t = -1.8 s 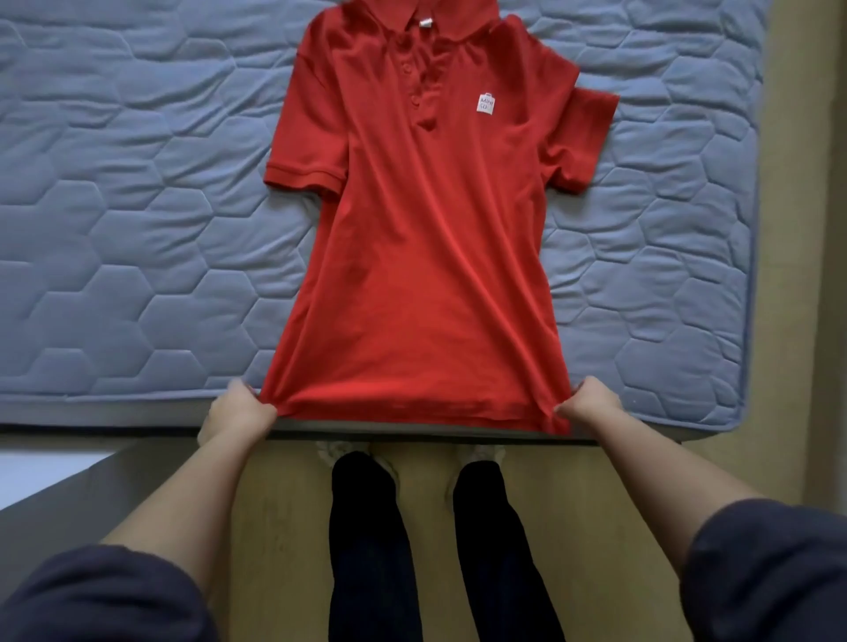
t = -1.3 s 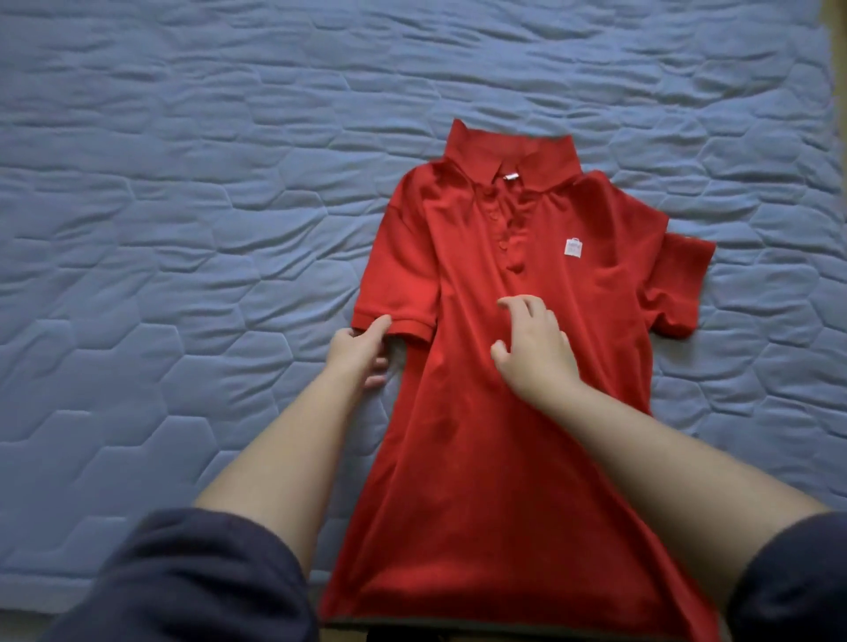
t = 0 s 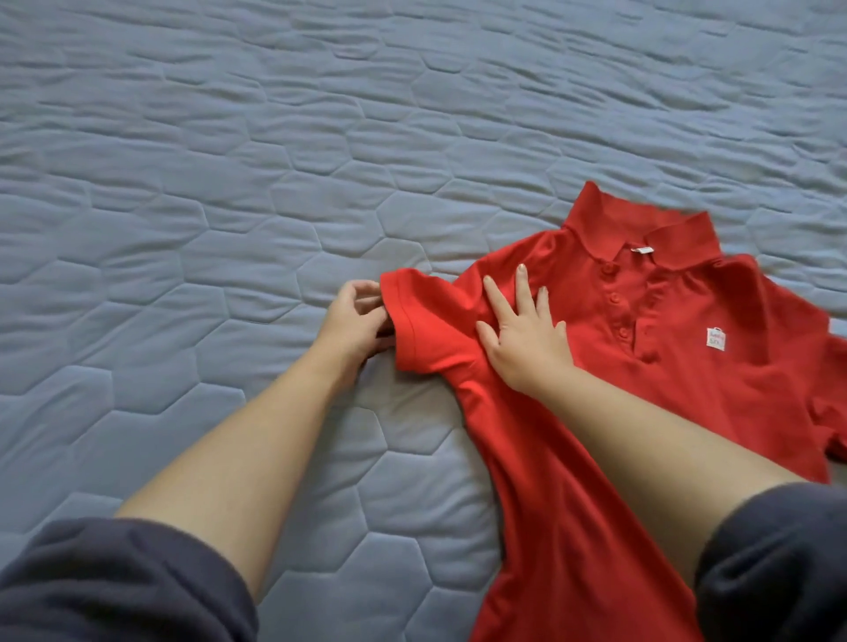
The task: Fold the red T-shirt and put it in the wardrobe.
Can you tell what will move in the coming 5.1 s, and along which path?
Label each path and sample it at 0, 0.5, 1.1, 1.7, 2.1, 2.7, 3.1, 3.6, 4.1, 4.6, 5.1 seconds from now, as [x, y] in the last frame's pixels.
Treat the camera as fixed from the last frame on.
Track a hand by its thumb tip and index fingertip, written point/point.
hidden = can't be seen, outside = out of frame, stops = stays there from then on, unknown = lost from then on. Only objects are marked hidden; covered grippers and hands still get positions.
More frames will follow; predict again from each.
red polo T-shirt: [635, 430] [633, 429] [641, 435] [645, 472] [602, 491] [626, 498] [571, 487] [590, 469] [604, 467] [612, 471] [584, 458]
left hand: [388, 310]/[388, 294] [361, 331]/[354, 312] [420, 351]/[415, 364] outside outside outside outside outside outside outside outside
right hand: [478, 320]/[489, 275] [464, 314]/[477, 266] [476, 390]/[492, 331] [487, 416]/[453, 415] [464, 373]/[439, 363] [733, 493]/[726, 423] outside outside outside outside outside

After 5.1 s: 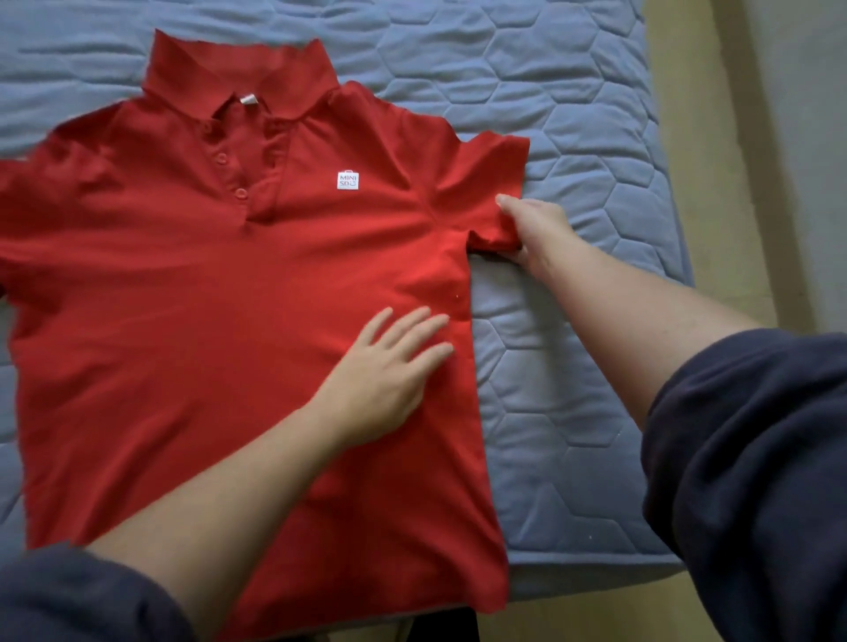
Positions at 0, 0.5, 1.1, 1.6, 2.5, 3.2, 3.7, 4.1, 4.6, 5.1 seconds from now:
red polo T-shirt: [251, 331] [265, 352] [275, 371] [271, 369] [277, 349] [294, 319] [310, 323] [313, 325] [278, 340] [280, 339]
left hand: [423, 380]/[445, 348] [263, 335]/[246, 279] outside outside [153, 306]/[149, 247] [224, 221]/[198, 167] [303, 259]/[322, 224] [307, 258]/[318, 212] [258, 459]/[253, 402] [61, 629]/[11, 623]
right hand: [490, 204]/[493, 207] [323, 276]/[317, 227] [148, 311]/[148, 255] [142, 320]/[151, 262] [265, 317]/[268, 281] [324, 184]/[314, 151] [374, 131]/[361, 134] [383, 117]/[374, 78] [417, 388]/[420, 334] [456, 575]/[474, 564]

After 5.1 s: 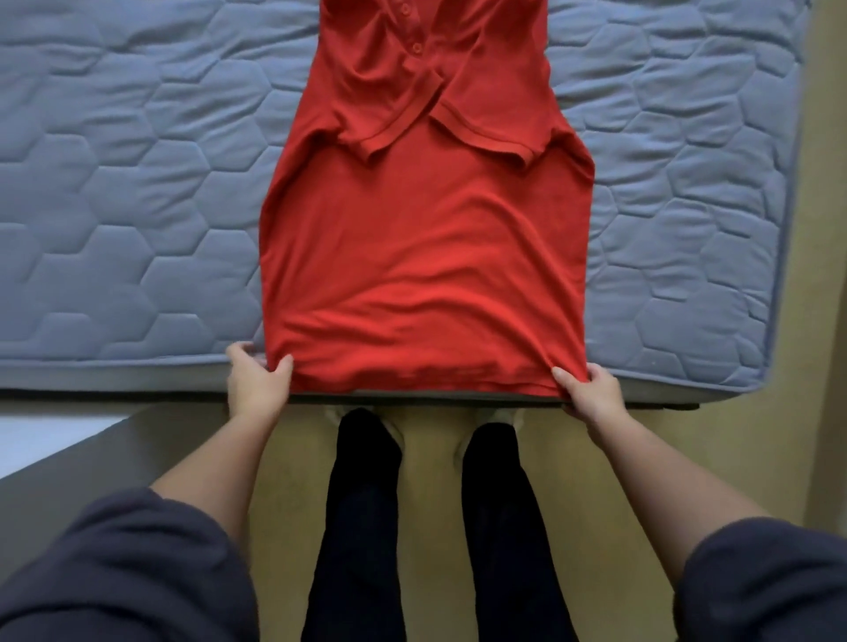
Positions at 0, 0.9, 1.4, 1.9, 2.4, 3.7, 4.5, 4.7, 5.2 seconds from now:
red polo T-shirt: [430, 185] [434, 219] [446, 2] [437, 67] [441, 96] [406, 222] outside outside [410, 229]
left hand: [291, 357]/[255, 351] [177, 417]/[184, 424] outside [306, 143]/[295, 148] [314, 175]/[303, 181] [429, 292]/[425, 291] outside outside [294, 305]/[281, 303]
right hand: [552, 371]/[561, 371] [693, 403]/[678, 382] outside [580, 156]/[587, 169] [558, 194]/[568, 187] [408, 138]/[421, 85] outside outside [537, 293]/[549, 268]

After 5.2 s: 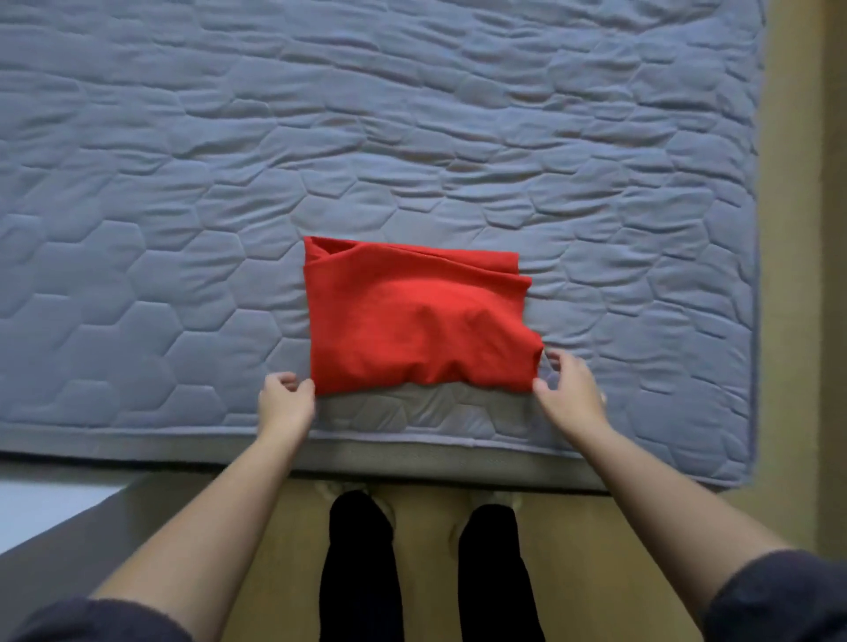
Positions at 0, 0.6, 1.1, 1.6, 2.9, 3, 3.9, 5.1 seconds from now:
red polo T-shirt: [421, 318] [420, 304] [412, 295] [400, 290] [379, 308] [362, 316] hidden hidden
left hand: [308, 383]/[296, 379] [317, 255]/[305, 266] [308, 247]/[303, 255] [337, 260]/[323, 227] [333, 240]/[328, 221] [283, 237]/[270, 147] unknown
right hand: [535, 382]/[545, 358] [512, 240]/[517, 242] [500, 232]/[503, 235] [457, 258]/[471, 219] [490, 315]/[517, 292] [485, 352]/[583, 235] unknown

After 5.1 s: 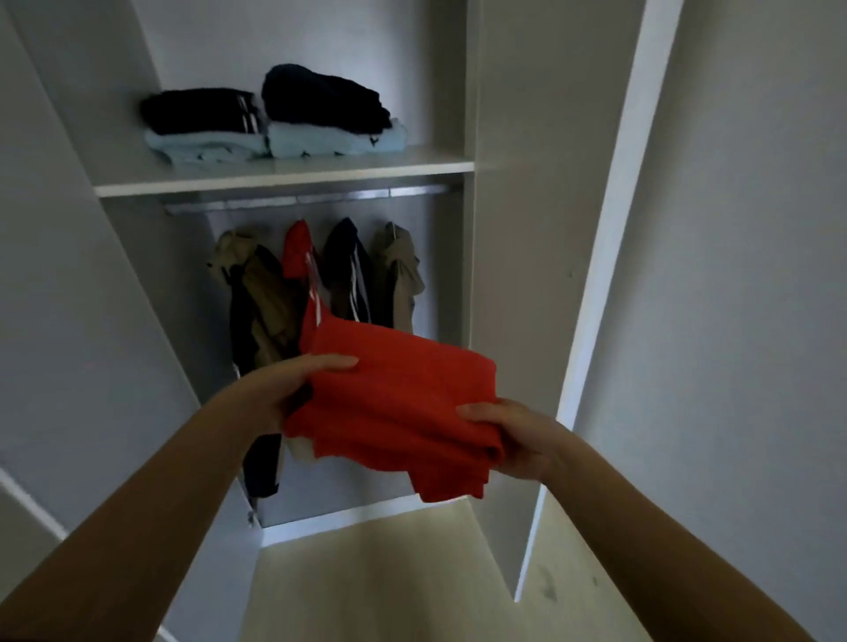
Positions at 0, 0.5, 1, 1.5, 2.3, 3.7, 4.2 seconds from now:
red polo T-shirt: [397, 404] [307, 280] [193, 90] [192, 149] [189, 167] [172, 151] [172, 151]
left hand: [361, 372]/[354, 366] [262, 251]/[259, 255] [136, 83]/[133, 57] [149, 133]/[168, 133] [142, 144]/[139, 143] [64, 170]/[30, 138] outside
right hand: [453, 424]/[441, 402] [348, 249]/[344, 252] [225, 77]/[219, 58] [237, 125]/[225, 124] [208, 162]/[212, 155] [142, 228]/[134, 202] outside

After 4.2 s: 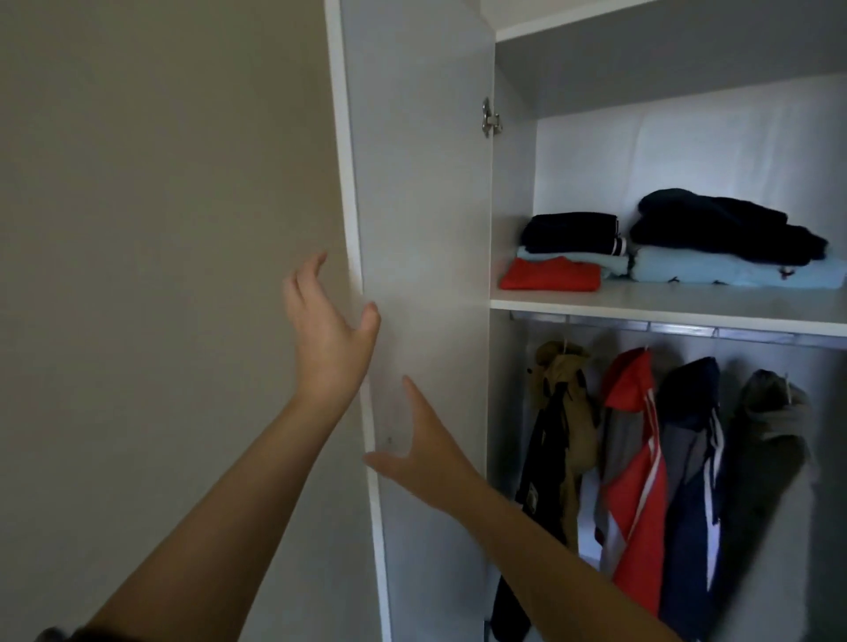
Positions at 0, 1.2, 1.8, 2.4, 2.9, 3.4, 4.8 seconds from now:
white wardrobe door with black knob: [426, 318] [621, 308] [643, 294] outside stops
left hand: [367, 303]/[322, 257] [725, 303]/[733, 247] [723, 292]/[726, 248] outside unknown
right hand: [358, 452]/[405, 376] [694, 414]/[685, 399] [689, 391]/[678, 374] outside unknown

